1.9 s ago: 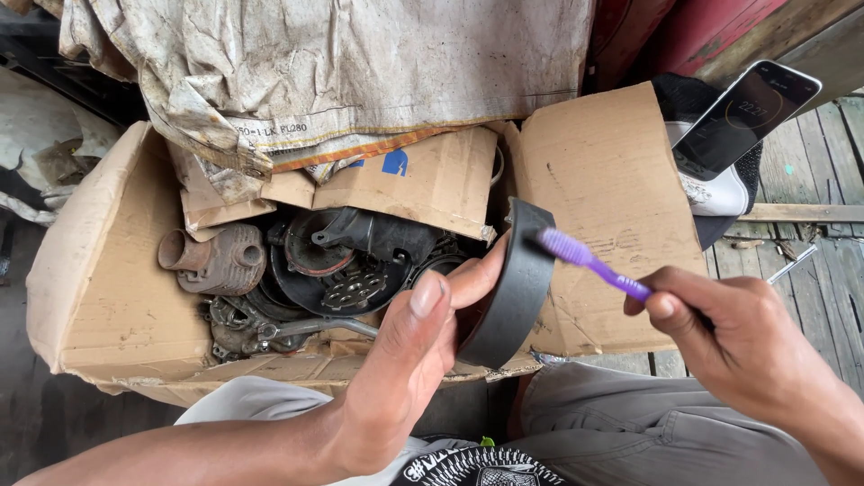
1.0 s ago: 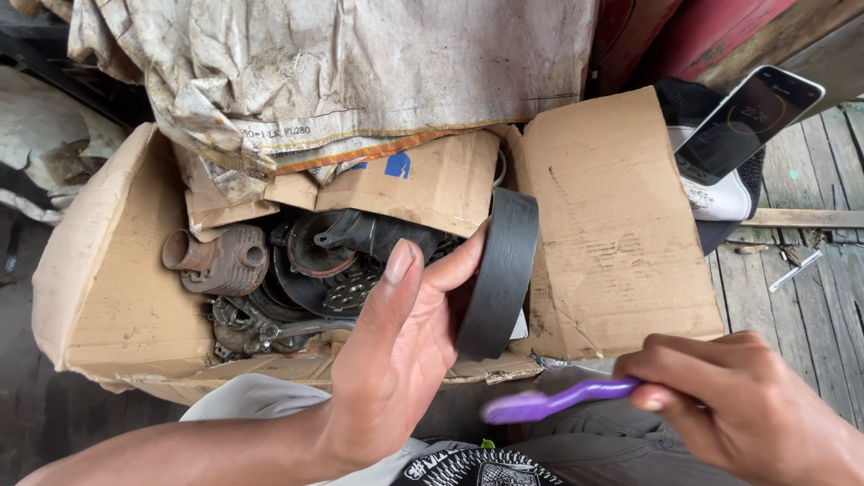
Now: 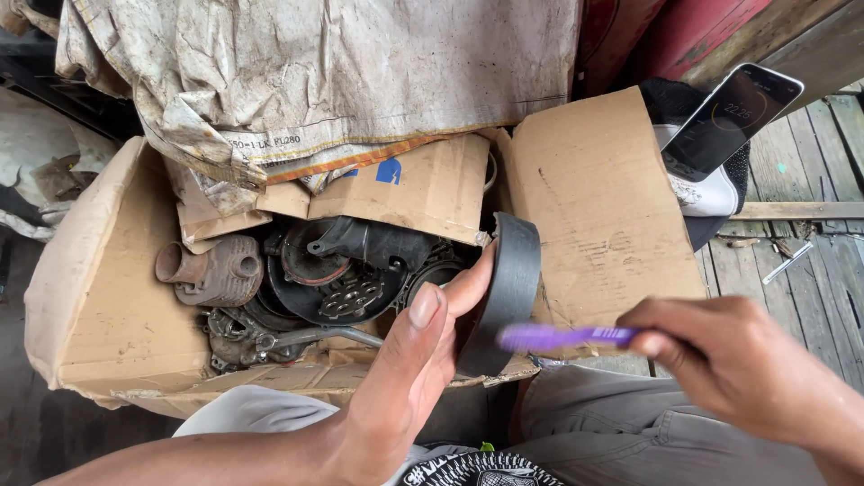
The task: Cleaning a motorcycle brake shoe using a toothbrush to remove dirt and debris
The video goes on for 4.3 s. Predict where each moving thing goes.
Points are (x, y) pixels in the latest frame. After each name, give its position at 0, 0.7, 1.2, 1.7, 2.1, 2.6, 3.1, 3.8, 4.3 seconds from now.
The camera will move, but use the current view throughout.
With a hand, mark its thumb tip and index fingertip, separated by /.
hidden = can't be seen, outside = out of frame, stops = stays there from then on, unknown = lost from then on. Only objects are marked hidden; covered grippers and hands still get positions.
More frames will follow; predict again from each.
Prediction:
black curved brake shoe: (512, 294) (511, 299) (516, 302) (506, 285) (508, 283) (503, 284) (506, 287) (503, 290) (495, 285)
purple toothbrush: (575, 336) (570, 328) (591, 287) (559, 358) (561, 343) (552, 360) (555, 356) (563, 349) (554, 364)
left hand: (426, 295)/(518, 241) (443, 276)/(498, 256) (456, 282)/(526, 255) (431, 266)/(503, 234) (434, 258)/(504, 242) (422, 256)/(495, 240) (434, 243)/(560, 234) (425, 247)/(526, 236) (423, 240)/(549, 227)
right hand: (638, 343)/(622, 343) (636, 339)/(623, 345) (666, 316)/(649, 308) (625, 368)/(613, 353) (631, 355)/(617, 340) (617, 369)/(604, 347) (622, 368)/(608, 351) (639, 357)/(619, 349) (618, 380)/(606, 350)

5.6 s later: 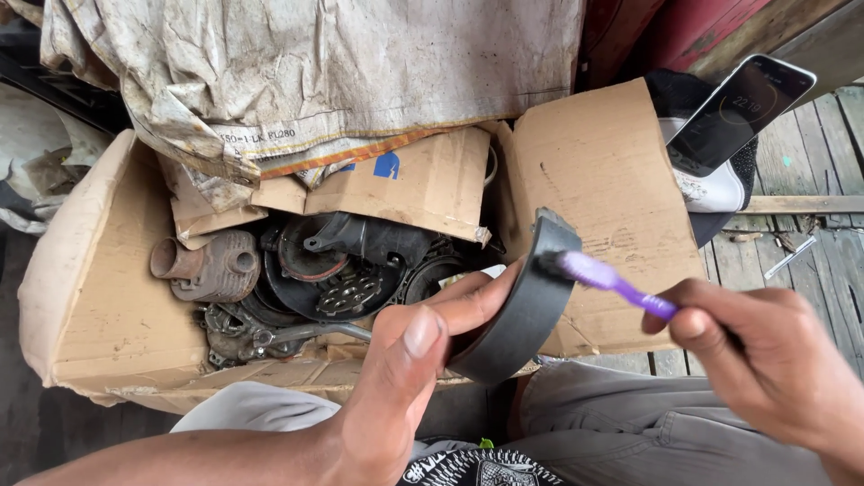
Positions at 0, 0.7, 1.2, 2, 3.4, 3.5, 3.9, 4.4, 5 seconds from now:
black curved brake shoe: (532, 305) (533, 301) (545, 309) (551, 309) (514, 294) (516, 290) (508, 289) (512, 294) (505, 313)
purple toothbrush: (625, 288) (637, 266) (636, 269) (686, 248) (588, 296) (554, 360) (585, 277) (560, 293) (557, 308)
left hand: (429, 314)/(540, 274) (428, 323)/(537, 264) (444, 355)/(547, 284) (443, 360)/(559, 299) (443, 278)/(517, 246) (444, 274)/(518, 242) (434, 263)/(517, 237) (448, 246)/(526, 224) (435, 257)/(535, 260)
right hand: (674, 322)/(647, 339) (689, 302)/(664, 343) (690, 304)/(657, 345) (729, 290)/(683, 303) (658, 325)/(638, 311) (619, 374)/(608, 350) (656, 308)/(648, 307) (632, 319)/(619, 317) (629, 324)/(619, 341)

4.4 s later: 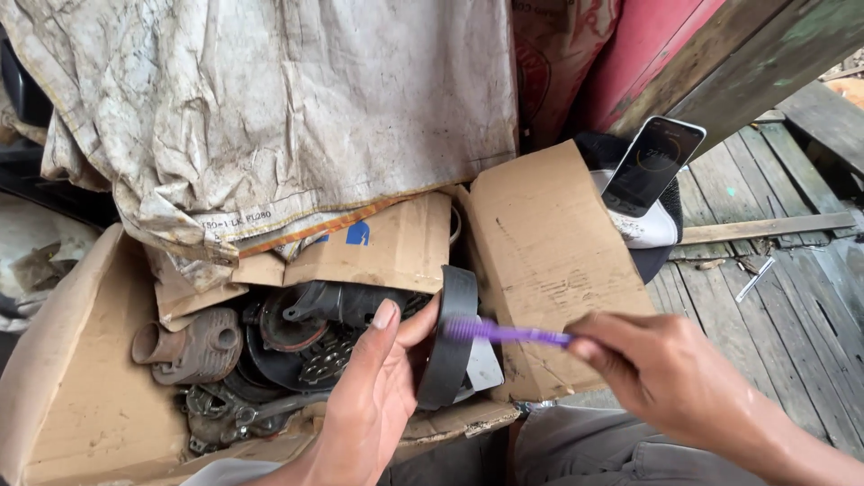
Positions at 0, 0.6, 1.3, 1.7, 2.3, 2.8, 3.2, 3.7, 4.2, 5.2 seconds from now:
black curved brake shoe: (452, 337) (457, 356) (450, 336) (447, 335) (452, 340) (446, 330) (444, 338) (432, 326) (438, 326) (455, 338)
purple toothbrush: (514, 333) (514, 348) (517, 364) (517, 357) (509, 395) (510, 399) (512, 387) (528, 384) (507, 396) (545, 336)
left hand: (388, 302)/(464, 275) (386, 312)/(482, 306) (389, 299)/(465, 278) (383, 295)/(453, 281) (388, 293)/(485, 293) (384, 291)/(472, 297) (393, 293)/(482, 285) (361, 291)/(455, 282) (369, 310)/(441, 262) (378, 329)/(459, 290)
right hand: (577, 350)/(570, 350) (576, 356)/(573, 373) (573, 364)/(569, 363) (576, 362)/(569, 358) (564, 395)/(553, 375) (561, 396)/(551, 375) (569, 390)/(557, 367) (583, 385)/(572, 363) (560, 390)/(550, 362) (601, 346)/(584, 330)

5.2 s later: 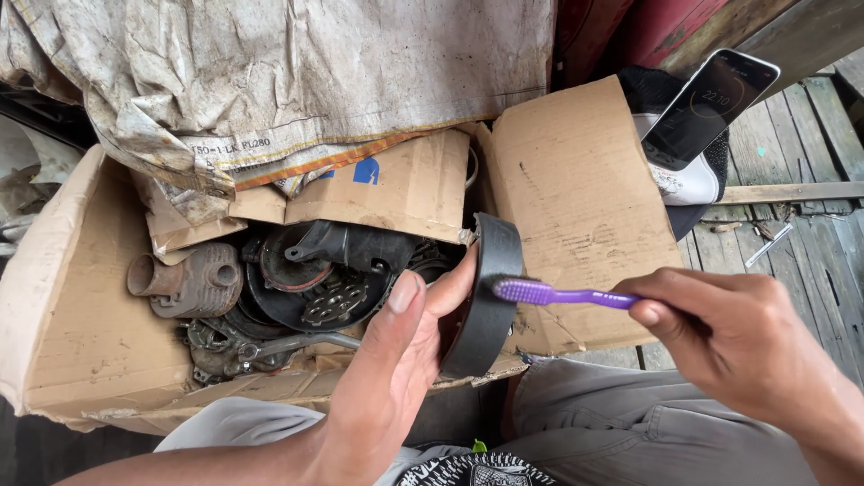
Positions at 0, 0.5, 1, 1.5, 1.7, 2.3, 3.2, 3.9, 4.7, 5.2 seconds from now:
purple toothbrush: (574, 297) (556, 321) (540, 363) (572, 260) (562, 294) (627, 225) (547, 346) (567, 275) (571, 276) (578, 265)
left hand: (405, 287)/(492, 242) (414, 270)/(508, 243) (418, 268)/(545, 241) (426, 282)/(530, 242) (419, 285)/(512, 252) (418, 287)/(522, 241) (404, 264)/(480, 237) (409, 260)/(489, 236) (414, 264)/(488, 240) (425, 277)/(509, 253)
right hand: (639, 313)/(619, 293) (629, 326)/(607, 313) (603, 362)/(589, 350) (634, 284)/(625, 284) (630, 304)/(609, 307) (668, 277)/(634, 257) (612, 354)/(599, 356) (624, 300)/(641, 330) (628, 305)/(635, 322) (633, 294)/(623, 313)

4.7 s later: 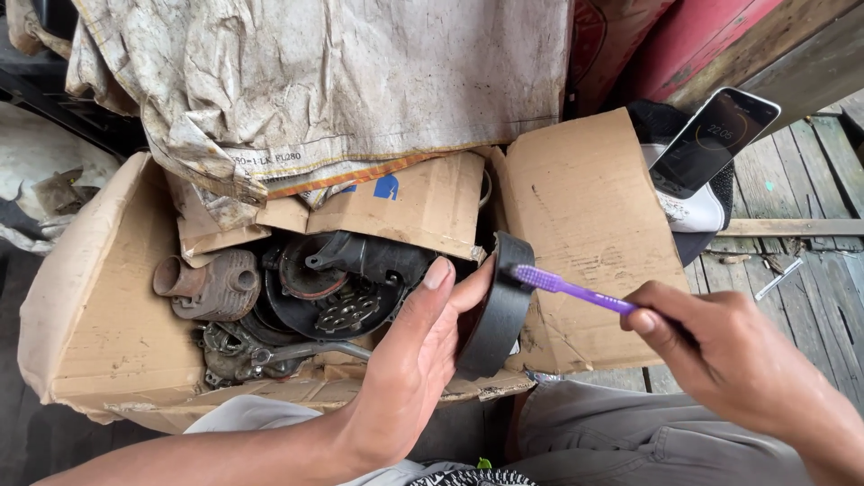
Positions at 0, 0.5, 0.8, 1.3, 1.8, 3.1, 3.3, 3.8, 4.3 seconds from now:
black curved brake shoe: (504, 308) (518, 308) (537, 320) (553, 329) (548, 323) (495, 311) (491, 311) (488, 294) (478, 289)
purple toothbrush: (581, 293) (587, 283) (589, 264) (590, 265) (599, 264) (549, 346) (562, 303) (567, 303) (548, 340)
left hand: (439, 268)/(504, 253) (449, 279)/(524, 265) (468, 300)/(551, 282) (476, 324)/(564, 294) (471, 343)/(574, 302) (434, 251)/(544, 263) (432, 254)/(519, 256) (421, 240)/(525, 240) (410, 232)/(518, 224)
right hand: (634, 323)/(641, 340) (639, 312)/(630, 331) (636, 295)/(628, 336) (639, 301)/(631, 343) (650, 300)/(641, 352) (608, 362)/(601, 366) (619, 333)/(625, 346) (627, 320)/(614, 323) (610, 349)/(602, 339)

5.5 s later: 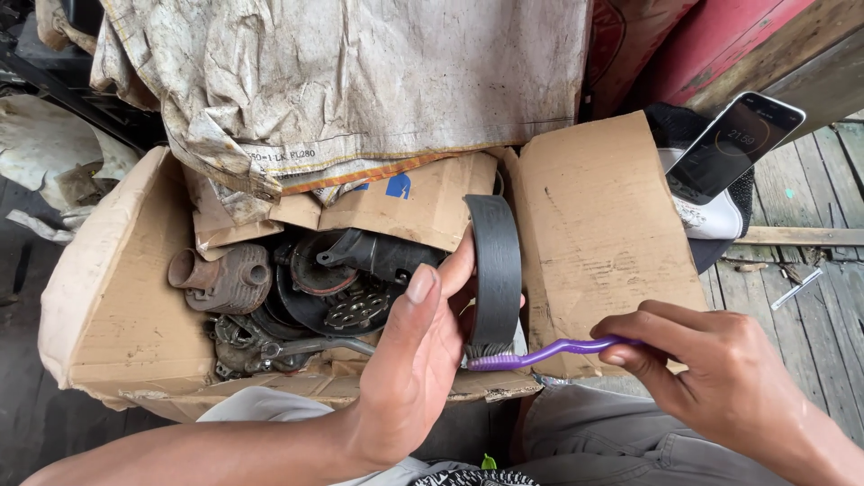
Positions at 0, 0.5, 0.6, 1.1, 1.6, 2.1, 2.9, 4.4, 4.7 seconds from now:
black curved brake shoe: (498, 275) (515, 291) (515, 291) (509, 308) (510, 307) (520, 313) (550, 313) (489, 300) (493, 304)
purple toothbrush: (556, 347) (572, 336) (567, 342) (564, 324) (574, 297) (579, 325) (610, 257) (567, 337) (550, 361)
left hand: (423, 273)/(470, 207) (447, 263)/(564, 235) (446, 267)/(512, 245) (452, 254)/(515, 257) (452, 260)/(509, 265) (465, 261)/(546, 266) (491, 327)/(569, 309) (456, 261)/(521, 283) (468, 267)/(538, 289)
right hand: (611, 351)/(598, 336) (629, 352)/(610, 337) (630, 350)/(612, 337) (622, 344)/(617, 354) (633, 324)/(625, 331) (632, 346)/(627, 366) (656, 294)/(655, 344) (621, 356)/(618, 371) (611, 372)/(600, 367)

